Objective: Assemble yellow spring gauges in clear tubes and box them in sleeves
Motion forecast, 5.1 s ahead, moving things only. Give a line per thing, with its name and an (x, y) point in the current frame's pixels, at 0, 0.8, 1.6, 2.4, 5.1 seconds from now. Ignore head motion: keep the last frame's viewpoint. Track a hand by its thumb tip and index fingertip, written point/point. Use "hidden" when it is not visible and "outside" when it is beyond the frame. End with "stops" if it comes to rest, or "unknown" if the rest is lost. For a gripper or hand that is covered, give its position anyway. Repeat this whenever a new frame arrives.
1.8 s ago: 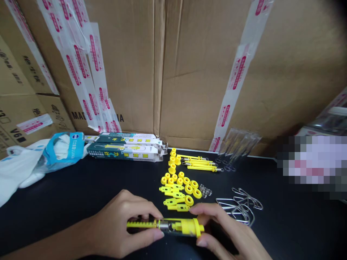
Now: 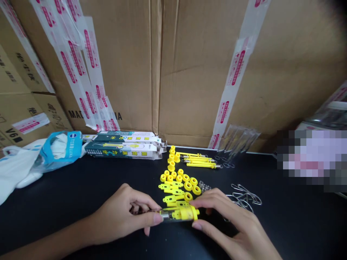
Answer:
yellow spring gauge in clear tube: (161, 214) (160, 214) (159, 202) (160, 206) hidden
yellow plastic ring nut: (181, 172) (181, 172) (197, 177) (197, 199) hidden
left hand: (163, 217)/(162, 220) (165, 218)/(162, 219) (162, 203)/(161, 210) (162, 207)/(160, 209) unknown
right hand: (194, 221)/(192, 210) (198, 173)/(192, 172) (200, 178)/(194, 172) (199, 202)/(194, 187) unknown

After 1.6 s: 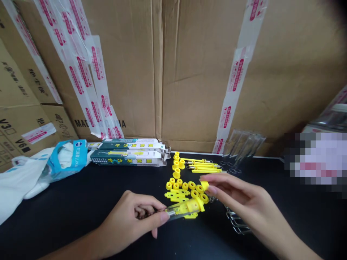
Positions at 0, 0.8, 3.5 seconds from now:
yellow plastic ring nut: (205, 186) (207, 209) hidden
right hand: (209, 187)/(201, 181) (209, 212)/(202, 196) unknown

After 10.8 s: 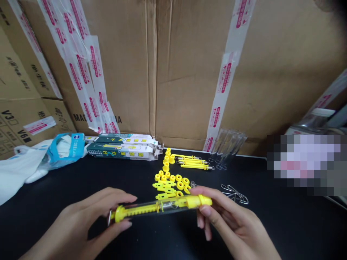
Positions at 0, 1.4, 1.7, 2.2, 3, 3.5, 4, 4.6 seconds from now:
yellow spring gauge in clear tube: (159, 207) (171, 187) (172, 186) (170, 191) (171, 188) (172, 191) (173, 191) (166, 199)
yellow plastic ring nut: (207, 201) (206, 185) (207, 184) (205, 183) (205, 189) (206, 190) (206, 189) (200, 188)
left hand: (124, 218)/(131, 199) (138, 170)/(137, 184) (138, 169)/(136, 180) (143, 176)/(142, 192) (134, 175)/(146, 181) (140, 179)/(135, 189) (141, 184)/(139, 191) (144, 193)/(153, 192)
right hand: (200, 202)/(188, 194) (199, 181)/(193, 182) (201, 182)/(194, 181) (198, 179)/(193, 181) (199, 183)/(195, 190) (199, 186)/(199, 196) (198, 181)/(196, 190) (195, 184)/(187, 187)

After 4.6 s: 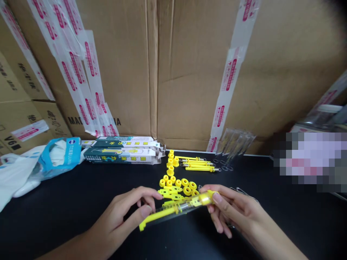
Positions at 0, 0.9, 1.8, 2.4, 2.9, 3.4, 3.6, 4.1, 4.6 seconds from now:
yellow spring gauge in clear tube: (177, 209) (170, 206) (162, 203) (161, 205) (162, 208) (164, 217) (163, 216) (162, 208) (161, 207)
yellow plastic ring nut: (214, 196) (213, 203) (205, 204) (203, 205) (209, 214) (211, 226) (210, 227) (208, 215) (205, 212)
left hand: (151, 204)/(161, 201) (154, 208)/(164, 202) (155, 206)/(156, 198) (155, 209)/(156, 200) (155, 209)/(156, 202) (156, 218)/(157, 211) (157, 215)/(158, 209) (156, 208)/(156, 202) (155, 209)/(154, 202)
right hand: (209, 191)/(197, 193) (206, 199)/(208, 202) (206, 205)/(199, 201) (207, 208)/(200, 202) (207, 221)/(213, 232) (210, 211)/(218, 235) (208, 212)/(218, 235) (203, 215)/(207, 214) (205, 212)/(202, 210)

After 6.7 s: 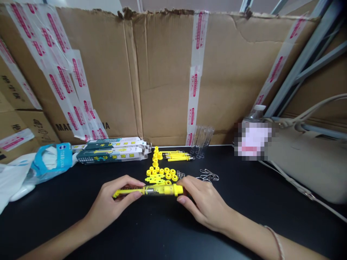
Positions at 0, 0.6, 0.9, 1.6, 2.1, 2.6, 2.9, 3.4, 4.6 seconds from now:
yellow spring gauge in clear tube: (146, 191) (147, 192) (145, 188) (147, 192) (143, 197) (149, 201) (153, 197) (161, 196) (163, 197)
yellow plastic ring nut: (180, 190) (180, 190) (178, 184) (175, 184) (173, 186) (176, 185) (181, 176) (185, 169) (184, 168)
left hand: (139, 191)/(142, 189) (142, 196)/(144, 189) (141, 191)/(142, 187) (134, 188)/(147, 192) (122, 180)/(140, 197) (138, 240)/(149, 204) (142, 220)/(153, 196) (142, 225)/(158, 203) (143, 226)/(150, 234)
right hand: (179, 196)/(178, 196) (181, 189)/(184, 202) (180, 189)/(176, 182) (173, 186)/(172, 184) (170, 188)/(168, 181) (173, 189)/(167, 182) (180, 179)/(174, 172) (187, 171)/(179, 165) (184, 172)/(179, 160)

